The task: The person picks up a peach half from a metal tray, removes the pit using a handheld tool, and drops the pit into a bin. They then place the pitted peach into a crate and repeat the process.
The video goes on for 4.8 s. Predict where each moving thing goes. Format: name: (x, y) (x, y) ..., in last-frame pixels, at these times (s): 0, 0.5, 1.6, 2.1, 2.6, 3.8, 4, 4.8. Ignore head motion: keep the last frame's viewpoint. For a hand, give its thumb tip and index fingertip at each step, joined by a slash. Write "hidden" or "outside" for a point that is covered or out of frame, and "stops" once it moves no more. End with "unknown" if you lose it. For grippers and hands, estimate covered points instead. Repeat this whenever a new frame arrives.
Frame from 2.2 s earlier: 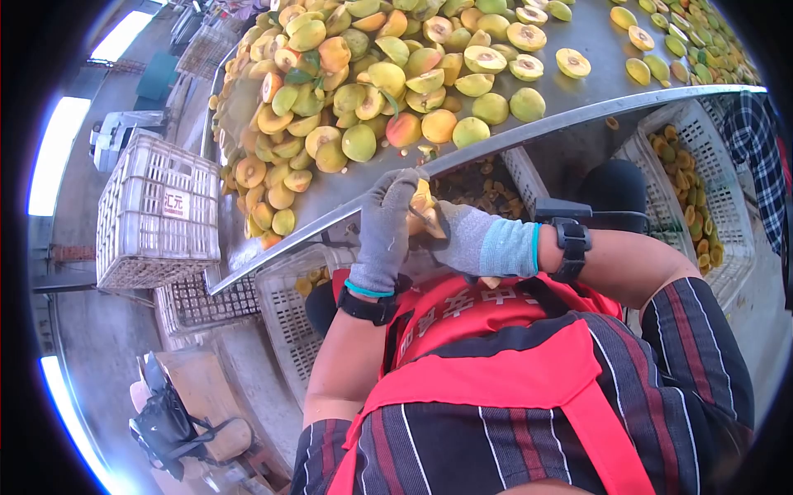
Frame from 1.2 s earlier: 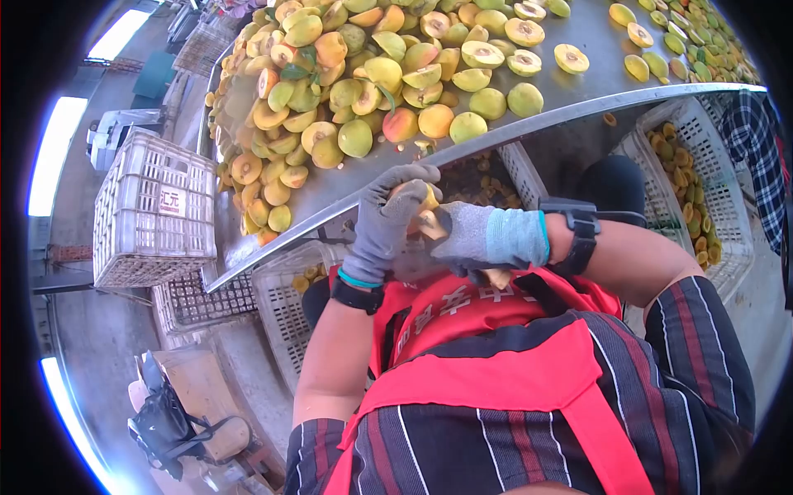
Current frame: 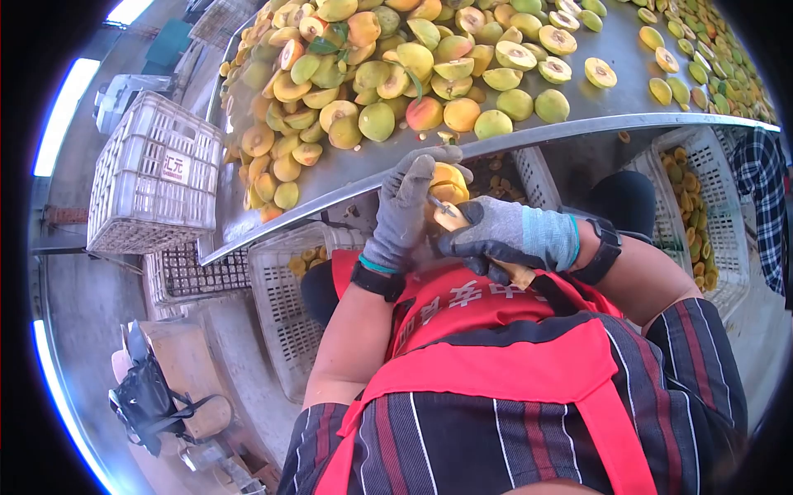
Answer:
wooden-handled pitting tool: (452, 219) (453, 217) (471, 186) (467, 158) (459, 167) (454, 197) (456, 199) (466, 208)
yellow peach half: (446, 186) (400, 170) hidden hidden hidden hidden hidden hidden
green peach half: (377, 121) (377, 121) (397, 158) (432, 197) (435, 193) (430, 179) (437, 179) (457, 180)
peach pit with flesh: hidden (442, 186) (451, 160) hidden hidden hidden hidden hidden
green peach leaf: hidden hidden (367, 121) (441, 144) (430, 156) hidden hidden hidden
left hand: (426, 159)/(453, 155) (380, 154)/(386, 140) (391, 168)/(397, 135) (433, 207)/(428, 156) (438, 195)/(436, 162) (403, 161)/(423, 149) (423, 155)/(432, 146) (450, 154)/(466, 150)
right hand: (445, 250)/(457, 261) (440, 252)/(449, 254) (457, 200)/(452, 209) (443, 181)/(447, 170) (447, 182)/(449, 155) (437, 227)/(434, 201) (443, 224)/(438, 193) (462, 244)/(467, 248)

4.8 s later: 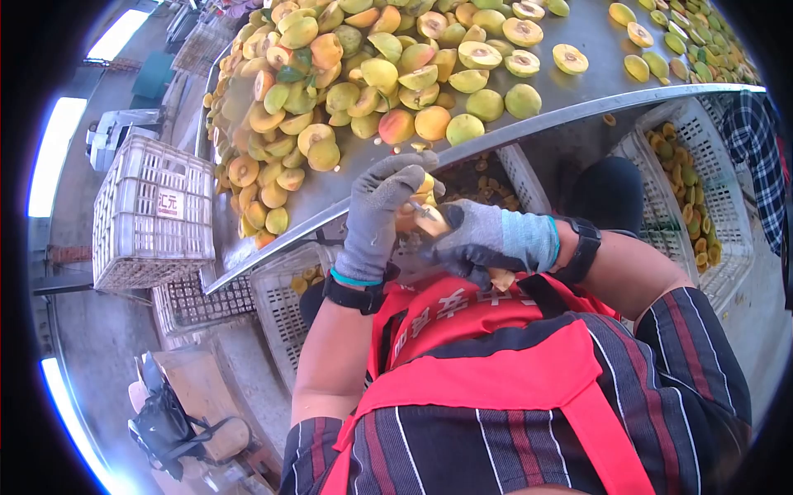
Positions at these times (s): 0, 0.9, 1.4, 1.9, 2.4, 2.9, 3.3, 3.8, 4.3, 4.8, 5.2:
wooden-handled pitting tool: (432, 222) (424, 229) (454, 222) (458, 206) (415, 187) (424, 220) (430, 218) (420, 210) (420, 216) (421, 227) (450, 224)
green peach half: (420, 196) (412, 186) (280, 310) hidden hidden hidden hidden hidden hidden hidden hidden
yellow-green peach half: (323, 155) (323, 155) (323, 155) (325, 151) (374, 191) (407, 201) (417, 196) (412, 186) (407, 183) (397, 182) (287, 236)
peach pit with flesh: hidden hidden hidden hidden hidden hidden hidden hidden (401, 197) (400, 207) (427, 218)
left hand: (411, 170)/(429, 163) (386, 174)/(425, 150) (273, 262)/(261, 254) (327, 155)/(323, 142) (331, 175)/(391, 156) (371, 176)/(401, 176) (391, 169)/(407, 163) (379, 164)/(409, 155) (358, 166)/(395, 145) (353, 169)/(396, 146) (261, 221)/(277, 210)
right hand: (431, 258)/(439, 260) (423, 257)/(437, 267) (448, 249)/(458, 249) (446, 231)/(455, 230) (412, 212)/(414, 186) (432, 246)/(431, 217) (421, 247)/(431, 248) (418, 225)/(435, 243) (411, 246)/(422, 257) (409, 258)/(411, 234) (450, 247)/(447, 218)

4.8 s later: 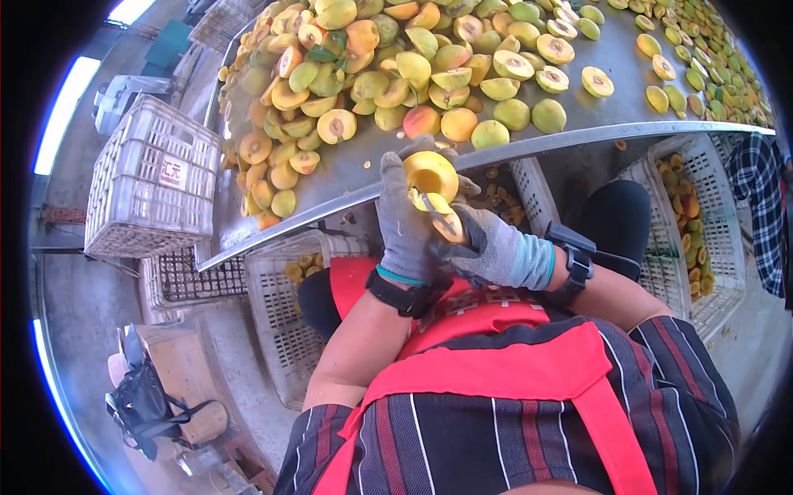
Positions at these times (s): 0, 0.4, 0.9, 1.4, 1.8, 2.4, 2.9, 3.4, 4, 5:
wooden-handled pitting tool: (449, 225) (471, 226) (490, 219) (498, 180) (476, 181) (456, 213) (466, 197) (485, 233) (474, 217) (447, 209)
yellow-green peach half: (429, 177) (310, 214) hidden hidden hidden hidden hidden hidden hidden hidden
red-blushed peach half: (421, 123) (421, 123) (428, 118) (413, 136) (442, 179) (450, 189) (447, 167) (290, 280) hidden hidden
pale yellow peach half: (336, 126) (336, 126) (336, 126) (336, 126) (336, 126) (336, 126) (336, 126) (336, 126) (324, 158) (415, 189)
peach pit with flesh: (430, 202) (450, 217) hidden hidden hidden hidden hidden hidden hidden hidden
peach pit with flesh: hidden hidden hidden (415, 131) (447, 180) (447, 180) (446, 181) (462, 221) hidden hidden
left hand: (387, 157)/(431, 141) (283, 197)/(298, 189) (442, 137)/(421, 112) (375, 126)/(428, 115) (408, 154)/(451, 147) (438, 153)/(462, 160) (410, 145)/(451, 138) (284, 228)/(270, 210) (330, 156)/(321, 146) (381, 182)/(403, 153)
right hand: (435, 255)/(437, 231) (470, 249)/(469, 220) (473, 214)/(486, 241) (488, 189)/(477, 183) (470, 198)/(474, 184) (446, 233)/(446, 215) (467, 208)/(485, 237) (471, 234)/(482, 256) (468, 221)/(471, 235) (423, 229)/(428, 233)

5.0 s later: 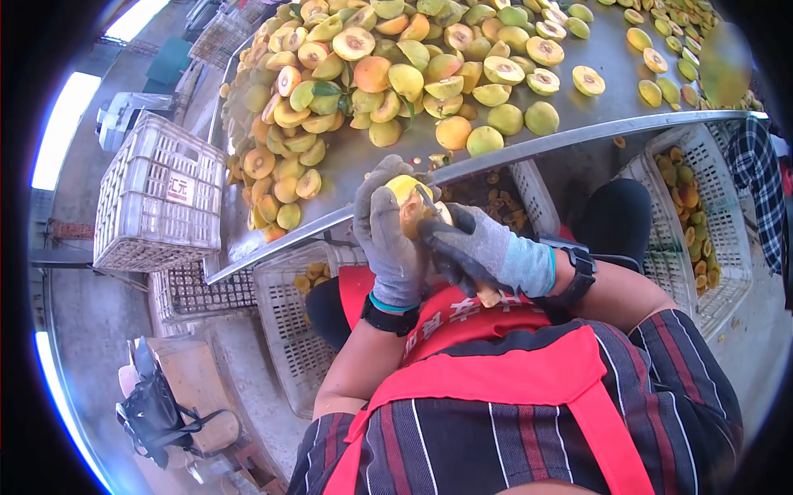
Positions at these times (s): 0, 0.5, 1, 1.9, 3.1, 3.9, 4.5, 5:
wooden-handled pitting tool: (441, 215) (432, 220) (447, 231) (471, 217) (456, 185) (444, 228) (449, 218) (494, 227)
pale yellow peach half: (409, 198) (419, 185) (429, 198) (300, 231) hidden hidden hidden hidden
orange peach half: (454, 132) (454, 132) (454, 132) (454, 132) (419, 183) (433, 211) (442, 193) hidden
left hand: (375, 193)/(396, 164) (383, 174)/(406, 153) (421, 186)/(433, 169) (302, 217)/(293, 209) (391, 161)/(422, 147) (418, 179)/(444, 187) (425, 162)/(455, 166) (273, 238)/(262, 227)
right hand: (418, 236)/(425, 239) (434, 254)/(422, 229) (436, 254)/(437, 266) (462, 227)/(466, 246) (448, 209)/(447, 189) (442, 263)/(448, 262) (447, 228)/(463, 253) (489, 237)/(496, 262)

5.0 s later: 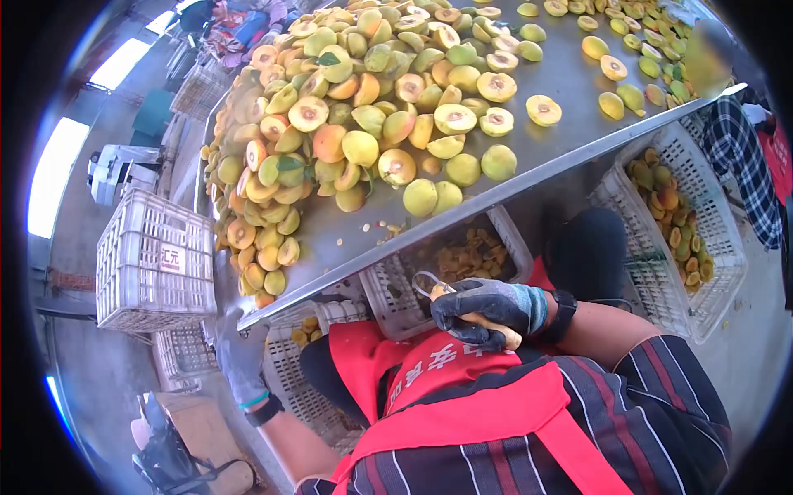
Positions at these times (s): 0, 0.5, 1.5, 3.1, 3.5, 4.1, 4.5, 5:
wooden-handled pitting tool: (445, 296) (454, 279) (411, 277) (445, 305) (450, 295) (457, 293) (432, 266) (392, 278)
yellow-green peach half: (420, 197) (410, 182) (391, 257) (293, 325) hidden hidden hidden hidden
olive-yellow peach half: (351, 198) (351, 198) (351, 198) (351, 198) (349, 200) (376, 218) (317, 240) (358, 281)
peach pit with flesh: hidden hidden hidden (426, 306) (430, 293) (435, 290) (421, 248) (384, 260)
left hand: (259, 312)/(248, 303) (425, 208)/(414, 174) (363, 249)/(377, 231) (287, 312)/(285, 300) (354, 213)/(329, 205) (389, 231)/(368, 206) (279, 229)/(321, 212) (323, 268)/(356, 244)
right hand: (440, 306)/(451, 327) (447, 291)/(451, 307) (400, 295)/(398, 286) (436, 327)/(445, 312) (436, 301)/(452, 309) (439, 305)/(449, 305) (421, 284)/(413, 272) (385, 301)/(389, 292)

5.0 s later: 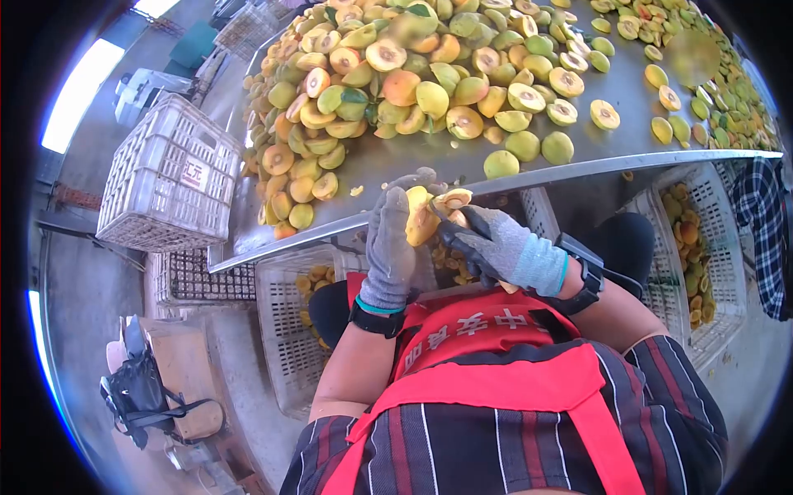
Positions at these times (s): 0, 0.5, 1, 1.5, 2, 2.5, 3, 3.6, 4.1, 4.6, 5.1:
wooden-handled pitting tool: (456, 219) (458, 239) (458, 246) (464, 244) (469, 234) (471, 247) (499, 261) (509, 243) (484, 245) (480, 255) (469, 228)
olive-yellow peach half: (419, 215) (447, 222) (458, 225) (464, 223) (473, 208) (437, 206) hidden hidden hidden hidden hidden
light green peach half: (501, 165) (501, 165) (501, 165) (501, 165) (501, 165) (501, 165) (501, 165) (448, 150) (451, 253) (419, 224) (439, 227)
peach pit with flesh: (452, 199) (484, 208) hidden hidden hidden hidden hidden hidden hidden hidden hidden
peach pit with flesh: hidden hidden hidden hidden hidden (457, 225) (481, 256) (494, 236) (479, 226) hidden hidden
left hand: (390, 191)/(425, 179) (427, 195)/(453, 196) (449, 201)/(467, 209) (450, 196)/(464, 195) (446, 182)/(465, 175) (394, 185)/(421, 177) (442, 181)/(438, 154) (456, 150)/(456, 138) (437, 250)/(463, 226) (386, 206)/(434, 197) (416, 203)/(447, 198)
right hand: (447, 239)/(446, 235) (445, 260)/(449, 256) (451, 268)/(449, 259) (453, 267)/(460, 278) (470, 242)/(472, 260) (467, 268)/(469, 282) (486, 270)/(485, 269) (497, 253)/(488, 257) (472, 251)/(468, 259) (472, 267)/(471, 267) (460, 248)/(467, 239)

